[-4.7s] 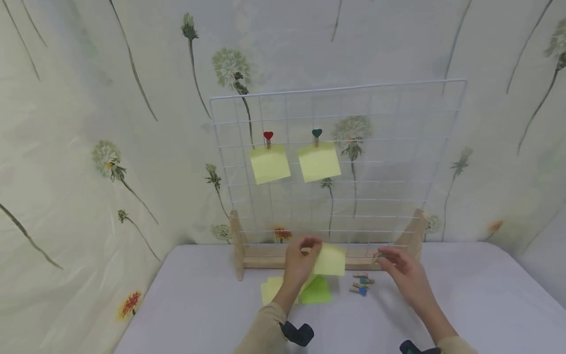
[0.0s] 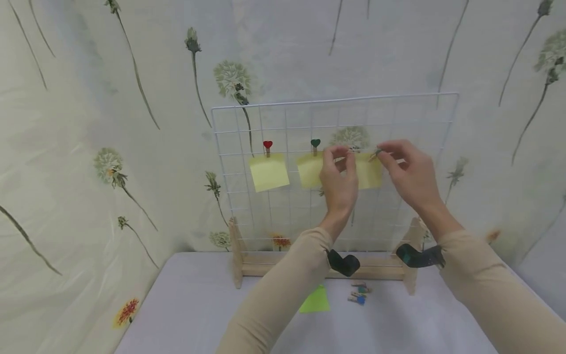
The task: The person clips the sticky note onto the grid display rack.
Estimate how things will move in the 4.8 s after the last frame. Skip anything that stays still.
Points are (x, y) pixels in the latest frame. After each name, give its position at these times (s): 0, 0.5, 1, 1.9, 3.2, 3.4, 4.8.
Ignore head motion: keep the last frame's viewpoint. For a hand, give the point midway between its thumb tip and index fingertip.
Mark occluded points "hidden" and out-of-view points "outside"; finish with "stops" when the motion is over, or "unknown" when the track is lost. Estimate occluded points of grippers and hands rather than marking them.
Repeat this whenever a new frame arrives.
teal heart clothespin: (375, 154) (374, 152) (368, 151) (371, 144) stops
right hand: (386, 151) (385, 148) (380, 147) (382, 139) (376, 142) (375, 141) (380, 141)

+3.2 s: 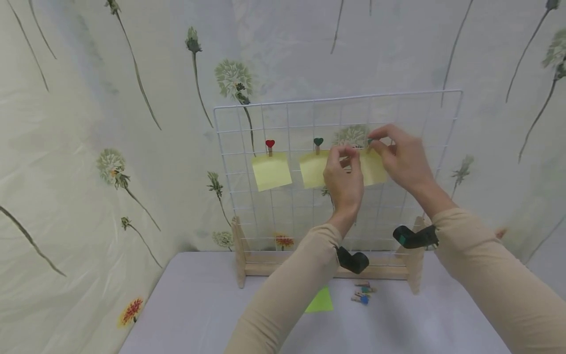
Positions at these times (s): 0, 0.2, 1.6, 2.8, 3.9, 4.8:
left hand: (364, 152) (365, 152) (363, 156) (360, 171) (360, 187) (350, 203)
right hand: (379, 141) (378, 140) (383, 140) (390, 172) (386, 207) (381, 235)

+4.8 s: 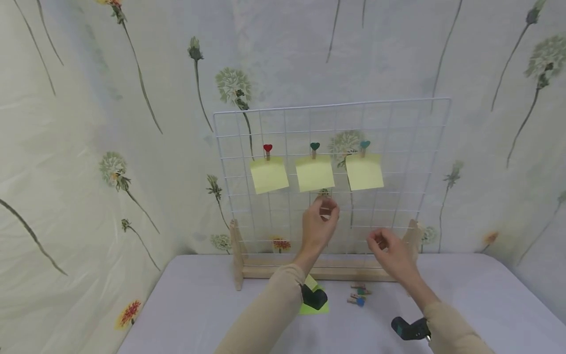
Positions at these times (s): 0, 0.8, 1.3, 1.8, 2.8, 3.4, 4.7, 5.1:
yellow sticky note: (308, 283) (308, 283) (308, 283) (308, 283) (308, 283) (299, 282) (294, 283) (286, 285)
left hand: (345, 205) (333, 221) (323, 229) (313, 242) (299, 264) (298, 268) (295, 269) (293, 267)
right hand: (376, 237) (371, 259) (373, 265) (375, 272) (388, 279) (378, 286) stops

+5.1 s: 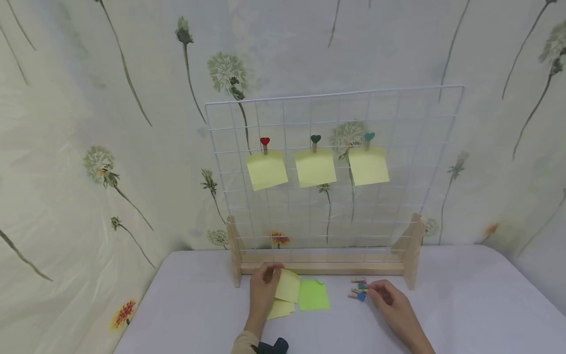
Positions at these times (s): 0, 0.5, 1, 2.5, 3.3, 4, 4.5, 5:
yellow sticky note: (287, 285) (286, 285) (286, 285) (286, 285) (287, 284) (288, 284) (287, 280) (281, 260)
right hand: (376, 283) (370, 289) (369, 292) (369, 293) (368, 287) (367, 290) (375, 280) (371, 278)

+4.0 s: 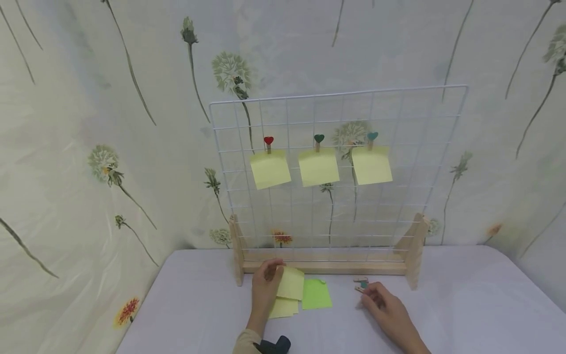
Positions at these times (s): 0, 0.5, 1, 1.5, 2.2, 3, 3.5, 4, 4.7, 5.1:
yellow sticky note: (290, 283) (290, 279) (284, 259) (280, 250) (280, 239) (278, 231) (278, 224) (278, 220) stops
blue heart clothespin: (363, 291) (368, 288) (364, 287) (358, 287) (348, 271) (336, 256) (333, 241) (324, 230) (303, 217) (292, 209)
left hand: (294, 261) (292, 257) (284, 241) (279, 234) (280, 223) (278, 212) (277, 206) stops
right hand: (370, 290) (377, 280) (374, 278) (369, 280) (359, 265) (347, 251) (345, 237) (334, 227) (314, 213) (306, 206)

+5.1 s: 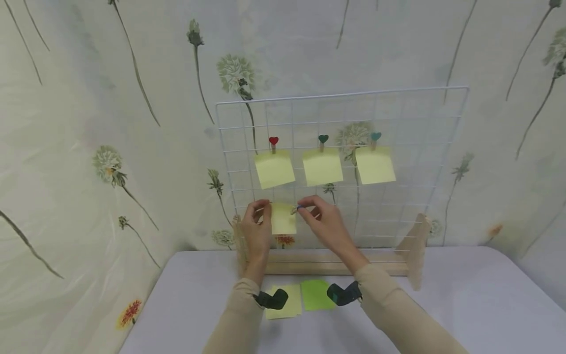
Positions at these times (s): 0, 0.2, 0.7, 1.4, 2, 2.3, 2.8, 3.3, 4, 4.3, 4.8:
blue heart clothespin: (295, 209) (294, 208) (290, 203) (287, 201) (284, 200) (285, 199) (284, 201) stops
right hand: (309, 206) (307, 204) (304, 199) (299, 198) (296, 197) (295, 197) (294, 198) stops

